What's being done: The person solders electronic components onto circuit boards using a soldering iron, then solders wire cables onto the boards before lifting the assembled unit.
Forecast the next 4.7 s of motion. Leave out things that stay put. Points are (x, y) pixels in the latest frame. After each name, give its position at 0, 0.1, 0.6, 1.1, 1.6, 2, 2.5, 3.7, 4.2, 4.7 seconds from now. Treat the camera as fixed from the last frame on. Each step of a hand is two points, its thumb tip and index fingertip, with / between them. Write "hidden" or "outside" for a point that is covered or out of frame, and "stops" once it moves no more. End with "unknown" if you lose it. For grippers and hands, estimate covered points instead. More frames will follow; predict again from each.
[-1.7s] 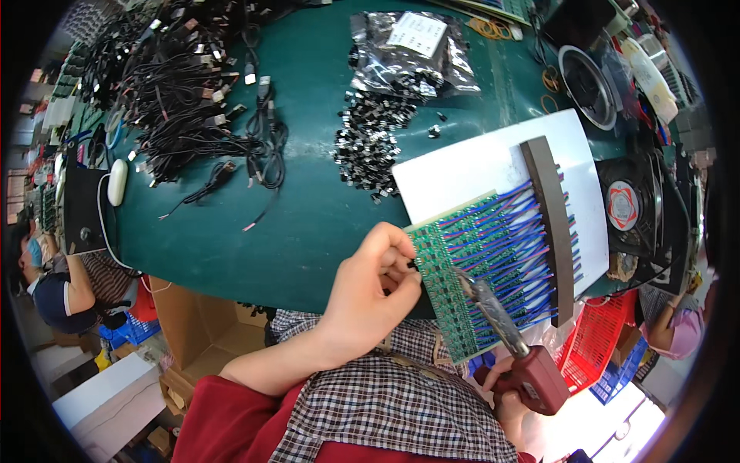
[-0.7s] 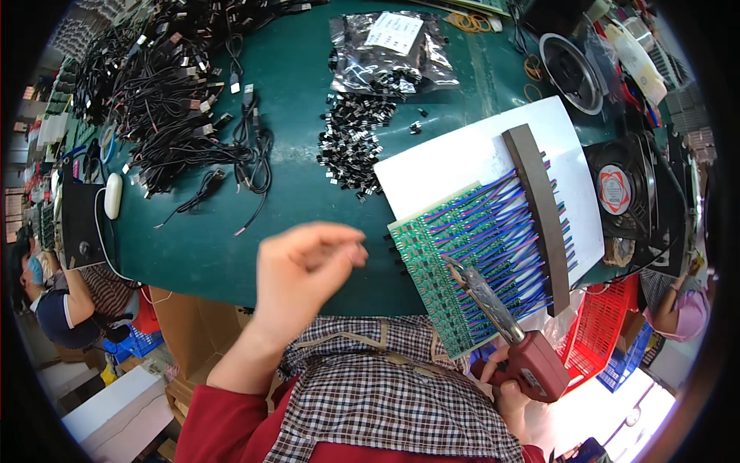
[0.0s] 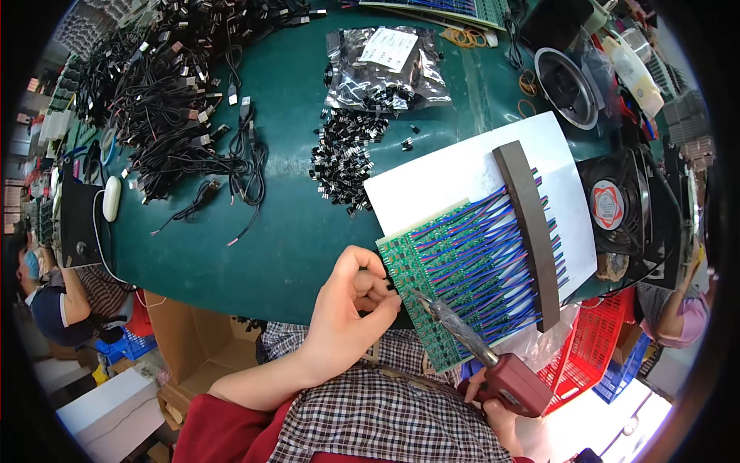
red soldering gun: (499, 370) (499, 372) (494, 372) (499, 377) (512, 378) (518, 367) (516, 368) (503, 376) (497, 376) (494, 375)
small black electronic component: hidden hidden hidden hidden hidden hidden (316, 206) (395, 293) stops
left hand: (393, 298)/(377, 276) (396, 298)/(379, 274) (395, 298)/(379, 275) (395, 297)/(380, 275) (396, 296)/(382, 274) (330, 227)/(325, 204) (315, 213)/(308, 202) (402, 305)/(395, 281) stops
right hand: (482, 407)/(477, 375) (477, 407)/(475, 376) (467, 406)/(472, 379) (464, 404)/(472, 384) (481, 414)/(487, 377) (493, 409)/(487, 372) (492, 409)/(491, 367) (489, 413)/(479, 380) (474, 414)/(475, 383) (465, 408)/(475, 380)

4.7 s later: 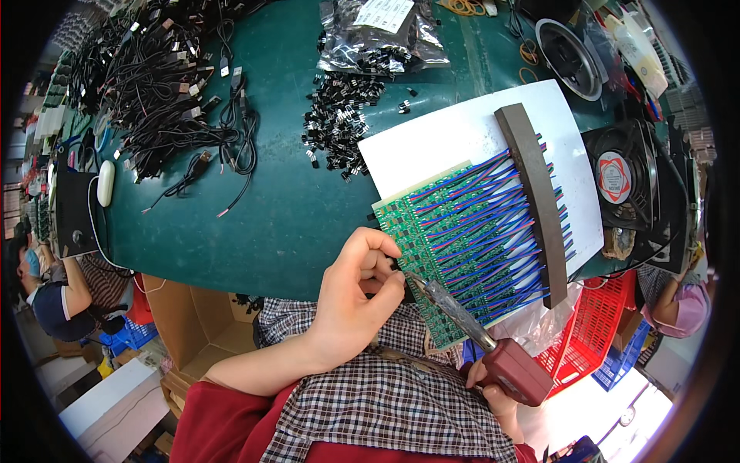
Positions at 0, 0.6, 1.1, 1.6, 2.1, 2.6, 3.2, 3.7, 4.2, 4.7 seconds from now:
red soldering gun: (498, 355) (496, 359) (564, 385) (611, 371) (562, 362) (530, 365) (509, 365) (502, 360) stops
small black electronic component: hidden hidden hidden hidden (317, 156) (398, 293) (404, 282) stops
left hand: (400, 276)/(393, 252) (401, 274)/(393, 253) (385, 275)/(381, 250) (313, 221)/(307, 196) (312, 167)/(308, 160) (392, 295)/(392, 276) (405, 288)/(394, 276) stops
right hand: (468, 390)/(478, 360) (470, 399)/(488, 353) (537, 415)/(531, 372) (591, 365)/(600, 347) (527, 391)/(541, 356) (499, 402)/(503, 361) (491, 401)/(482, 368) (479, 399)/(479, 368) (474, 393)/(485, 360) (469, 398)/(489, 361)

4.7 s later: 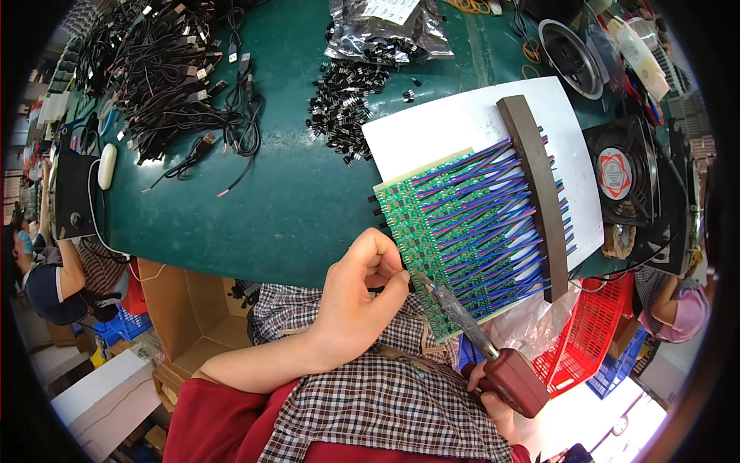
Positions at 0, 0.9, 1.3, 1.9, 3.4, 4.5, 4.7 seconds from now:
red soldering gun: (498, 365) (520, 356) (525, 329) (549, 320) (495, 363) (522, 366) (523, 361)
small black electronic component: hidden hidden hidden (361, 221) (409, 280) stops
left hand: (402, 275)/(395, 266) (341, 176)/(339, 150) (348, 154)/(346, 139) (362, 208)/(370, 207) (402, 284)/(395, 278) (394, 269)/(385, 258) (325, 178)/(319, 163)
right hand: (465, 397)/(487, 359) (503, 392)/(490, 354) (487, 327)/(480, 293) (485, 334)/(489, 296) (465, 396)/(479, 366) (496, 403)/(492, 370) (504, 409)/(505, 361)

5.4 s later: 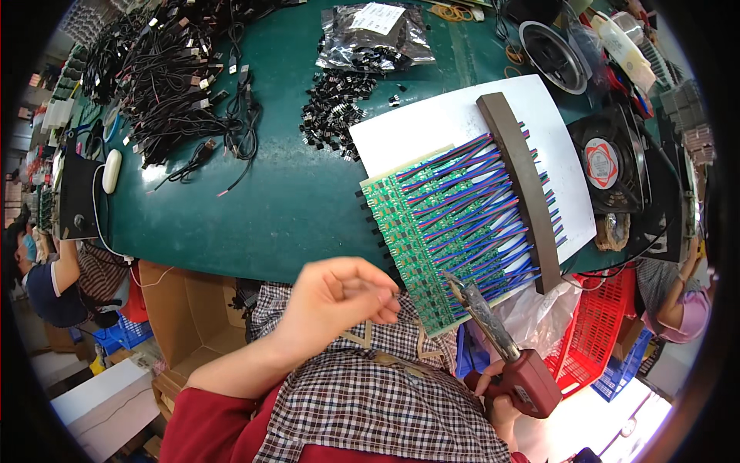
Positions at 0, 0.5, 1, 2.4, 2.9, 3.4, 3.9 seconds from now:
red soldering gun: (518, 365) (507, 369) (496, 366) (512, 363) (515, 361) (515, 364) (506, 372)
small black electronic component: (395, 295) (397, 279) (397, 277) (399, 281) (399, 281) (399, 281) hidden
small black electronic component: hidden hidden hidden hidden (303, 159) (401, 308) (402, 290)
left hand: (385, 289)/(391, 284) (404, 294)/(395, 270) (402, 289)/(397, 269) (316, 146)/(310, 134) (291, 164)/(290, 160) (391, 309)/(393, 301) (407, 302)/(399, 283)
right hand: (496, 405)/(494, 365) (487, 406)/(481, 375) (475, 403)/(473, 378) (496, 402)/(486, 370) (494, 406)/(487, 366) (491, 406)/(491, 368) (486, 408)/(482, 378)

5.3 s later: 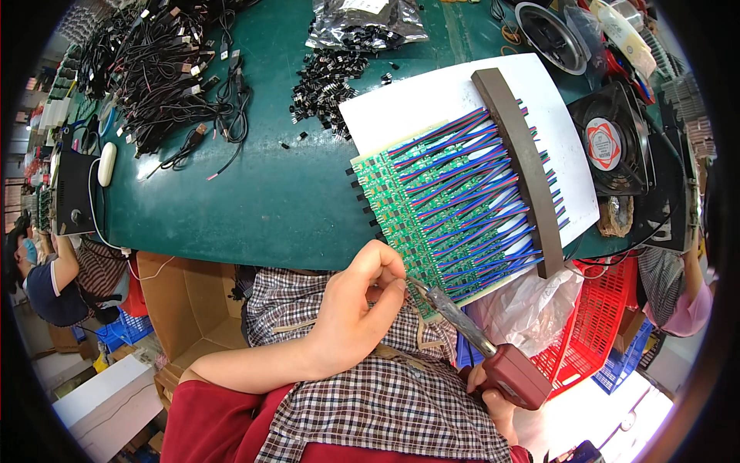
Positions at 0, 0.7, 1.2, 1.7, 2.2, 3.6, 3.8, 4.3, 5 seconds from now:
red soldering gun: (497, 360) (505, 362) (501, 351) (508, 328) (514, 343) (499, 361) (500, 360) (502, 364) (523, 355)
small black electronic component: hidden hidden hidden (275, 132) (356, 270) (408, 290) stops
left hand: (399, 284)/(398, 275) (403, 284)/(398, 270) (284, 151)/(280, 141) (281, 137)/(279, 133) (349, 263)/(353, 256) (402, 289)/(397, 284) (402, 290)/(396, 286) (407, 291)/(401, 285) (362, 234)/(353, 225)
right hand: (479, 394)/(476, 370) (478, 399)/(485, 370) (496, 383)/(487, 359) (484, 364)/(482, 347) (496, 381)/(497, 347) (480, 398)/(478, 371) (479, 397)/(483, 364) (481, 399)/(481, 374) (507, 396)/(511, 351)

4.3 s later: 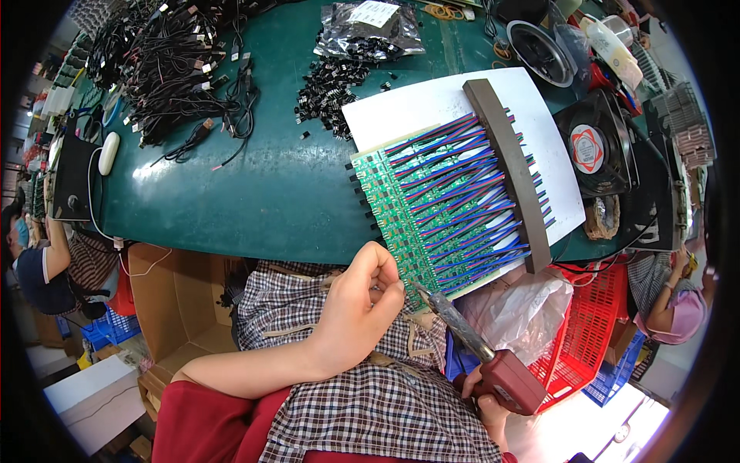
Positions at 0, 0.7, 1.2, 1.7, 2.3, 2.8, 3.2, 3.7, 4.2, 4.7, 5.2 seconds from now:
red soldering gun: (494, 365) (514, 356) (512, 357) (506, 320) (523, 358) (507, 364) (493, 364) (493, 371) (490, 368) (489, 373) (498, 375)
small black electronic component: (305, 135) (305, 135) (299, 132) (343, 263) (402, 292) (398, 285) stops
left hand: (400, 287)/(393, 280) (357, 228)/(350, 219) (298, 139)/(298, 139) (335, 257)/(339, 251) (400, 298)/(386, 281) (404, 295)/(392, 274) stops
right hand: (474, 399)/(472, 376) (500, 396)/(502, 354) (488, 397)/(495, 359) (499, 367)/(494, 318) (504, 401)/(505, 354) (493, 405)/(485, 365) (477, 402)/(474, 371) (476, 405)/(473, 381) (467, 405)/(469, 378) (461, 410)/(483, 368) (476, 407)/(473, 383)

